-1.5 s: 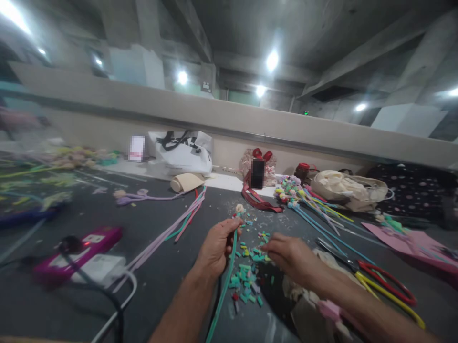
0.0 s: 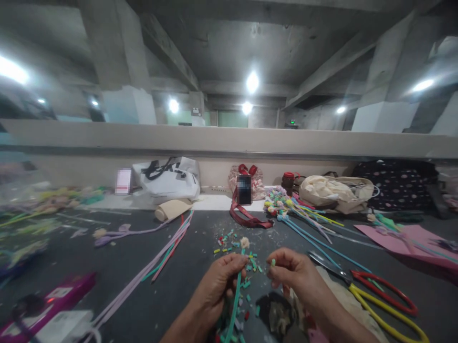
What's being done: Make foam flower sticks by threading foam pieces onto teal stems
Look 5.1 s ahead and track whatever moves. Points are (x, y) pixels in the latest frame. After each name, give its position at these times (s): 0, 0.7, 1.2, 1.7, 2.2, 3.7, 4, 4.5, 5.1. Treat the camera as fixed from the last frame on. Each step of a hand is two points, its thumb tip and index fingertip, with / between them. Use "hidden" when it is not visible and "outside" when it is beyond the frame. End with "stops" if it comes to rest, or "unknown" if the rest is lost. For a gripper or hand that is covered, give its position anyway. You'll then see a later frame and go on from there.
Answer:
teal stem with cream flower bud: (237, 293) (263, 288) (266, 296) (255, 318) (253, 312) (294, 328) (301, 324) (302, 328) (292, 310)
pink hot glue gun: (315, 331) (315, 331) (315, 331) (315, 331) (315, 331) (319, 318) (341, 325) (392, 298) (343, 259)
small light green foam piece: (273, 263) (264, 260) (273, 266) (265, 261) (260, 252) hidden hidden hidden (287, 260)
left hand: (248, 258)/(243, 271) (263, 258)/(264, 275) (271, 261)/(270, 276) (264, 260)/(260, 273) (259, 254)/(256, 269) (301, 278)/(299, 290) (304, 275)/(300, 284) (308, 289)/(307, 295) (289, 261)/(286, 268)
right hand: (269, 270)/(267, 268) (265, 257)/(268, 271) (274, 259)/(276, 275) (264, 251)/(265, 266) (295, 263)/(292, 269) outside/(340, 338) outside/(348, 341) (413, 324)/(384, 317) (356, 267)/(330, 281)

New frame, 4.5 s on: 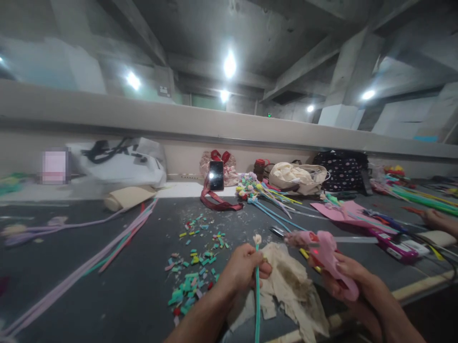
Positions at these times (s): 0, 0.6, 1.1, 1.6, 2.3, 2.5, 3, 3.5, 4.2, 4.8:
teal stem with cream flower bud: (258, 288) (249, 274) (229, 283) (232, 284) (233, 283) (233, 282) (232, 281) (228, 279) (230, 279) (234, 282)
pink hot glue gun: (324, 251) (293, 223) (285, 245) (284, 254) (274, 255) (274, 254) (275, 256) (277, 260) (249, 287) (249, 287)
small light green foam piece: hidden (249, 234) (234, 243) (239, 252) hidden hidden hidden (233, 248) (241, 255) (243, 257)
left hand: (266, 256)/(264, 262) (250, 234)/(247, 241) (233, 239)/(230, 255) (236, 249)/(234, 263) (237, 251)/(235, 265) (237, 252)/(235, 265) (236, 253)/(234, 264) (232, 246)/(229, 259) (239, 248)/(235, 269) (242, 253)/(239, 274)
right hand: (335, 265)/(319, 266) (300, 229)/(279, 243) (290, 251)/(273, 262) (280, 263)/(269, 281) (271, 270)/(274, 294) (270, 270)/(274, 296) (270, 271)/(275, 295) (271, 276)/(269, 281) (249, 256)/(246, 261) (249, 259)/(250, 270)

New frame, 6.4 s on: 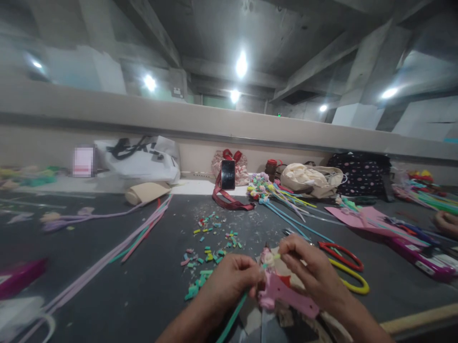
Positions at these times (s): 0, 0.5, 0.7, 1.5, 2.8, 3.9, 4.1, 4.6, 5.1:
teal stem with cream flower bud: (240, 306) (265, 280) (265, 279) hidden (241, 300) (244, 293) (223, 287) (170, 283) (168, 287)
small light green foam piece: (270, 270) (273, 272) (271, 274) hidden (268, 263) (261, 250) hidden hidden hidden
left hand: (266, 276)/(261, 291) (265, 286)/(264, 298) (265, 286)/(262, 297) (263, 286)/(264, 297) (267, 274)/(265, 288) (260, 262)/(261, 274) (239, 246)/(242, 252) (203, 231)/(205, 235) (193, 228)/(197, 229)
right hand: (283, 259)/(283, 267) (281, 267)/(283, 276) (278, 269)/(278, 279) (275, 270)/(275, 279) (273, 278)/(267, 253) (277, 271)/(273, 240) (285, 257)/(280, 242) (270, 266)/(264, 262) (214, 252)/(206, 253)

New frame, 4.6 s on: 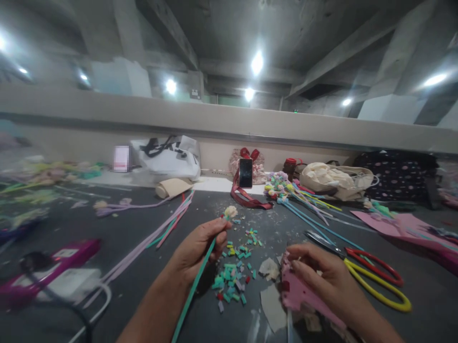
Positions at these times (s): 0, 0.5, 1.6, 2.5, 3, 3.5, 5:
teal stem with cream flower bud: (201, 271) (199, 274) (195, 264) (222, 273) (251, 268) (252, 267) (248, 276)
small yellow foam piece: hidden hidden hidden (251, 234) (264, 236) (262, 233) (264, 241)
left hand: (228, 225)/(231, 229) (219, 222)/(222, 223) (201, 213)/(204, 215) (236, 230)/(235, 234) (264, 234)/(260, 240) (265, 236)/(260, 248) (264, 239)/(260, 254)
right hand: (296, 266)/(288, 262) (237, 247)/(229, 247) (223, 225)/(220, 227) (257, 235)/(253, 236) (267, 239)/(266, 242) (265, 239)/(267, 244) (292, 238)/(288, 240)

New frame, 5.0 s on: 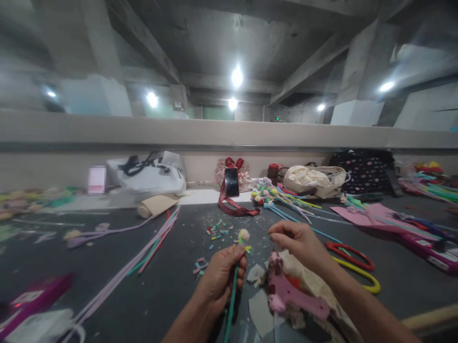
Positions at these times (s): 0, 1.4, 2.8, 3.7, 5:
teal stem with cream flower bud: (234, 286) (266, 288) (268, 285) (269, 284) (258, 281)
pink hot glue gun: (288, 291) (304, 262) (318, 262) (312, 263) (310, 270)
small yellow foam piece: (248, 248) (270, 248) (273, 250) hidden (259, 242)
left hand: (248, 246)/(246, 262) (270, 249)/(269, 252) (269, 249)/(272, 257) (270, 250)/(274, 260) (258, 243)/(261, 252)
right hand: (273, 241)/(271, 244) (301, 265)/(288, 250) (319, 271)/(305, 288) (313, 273)/(311, 298) (315, 284)/(303, 263)

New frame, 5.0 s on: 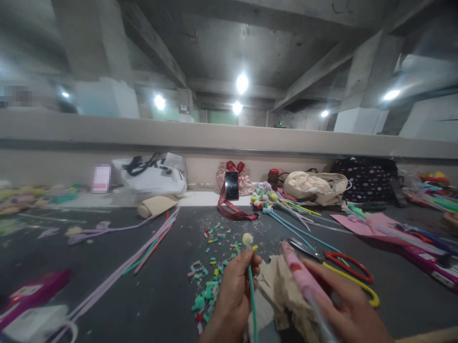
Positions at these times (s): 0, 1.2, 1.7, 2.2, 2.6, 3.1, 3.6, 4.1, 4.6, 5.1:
teal stem with cream flower bud: (252, 288) (253, 302) (271, 281) (271, 282) (271, 282) (271, 279) (256, 273) (255, 269) (245, 278) (250, 292)
pink hot glue gun: (305, 279) (294, 297) stops
small yellow foam piece: (255, 248) (279, 267) (277, 270) (277, 273) (277, 273) (276, 271) hidden hidden hidden hidden
left hand: (254, 248)/(256, 258) (273, 270)/(273, 290) (278, 281)/(278, 305) (279, 288)/(275, 311) (277, 287)/(275, 311) (276, 280)/(277, 300) (258, 245)/(263, 254) (252, 242)/(254, 250) (252, 252)/(250, 261) (265, 270)/(260, 278)
right hand: (309, 293)/(298, 271) (290, 269)/(288, 276) (286, 267)/(285, 274) (285, 269)/(286, 280) (287, 269)/(287, 283) (295, 267)/(280, 262) (266, 276)/(261, 284) (249, 255)/(257, 270) (266, 243)/(265, 255) (270, 250)/(263, 245)

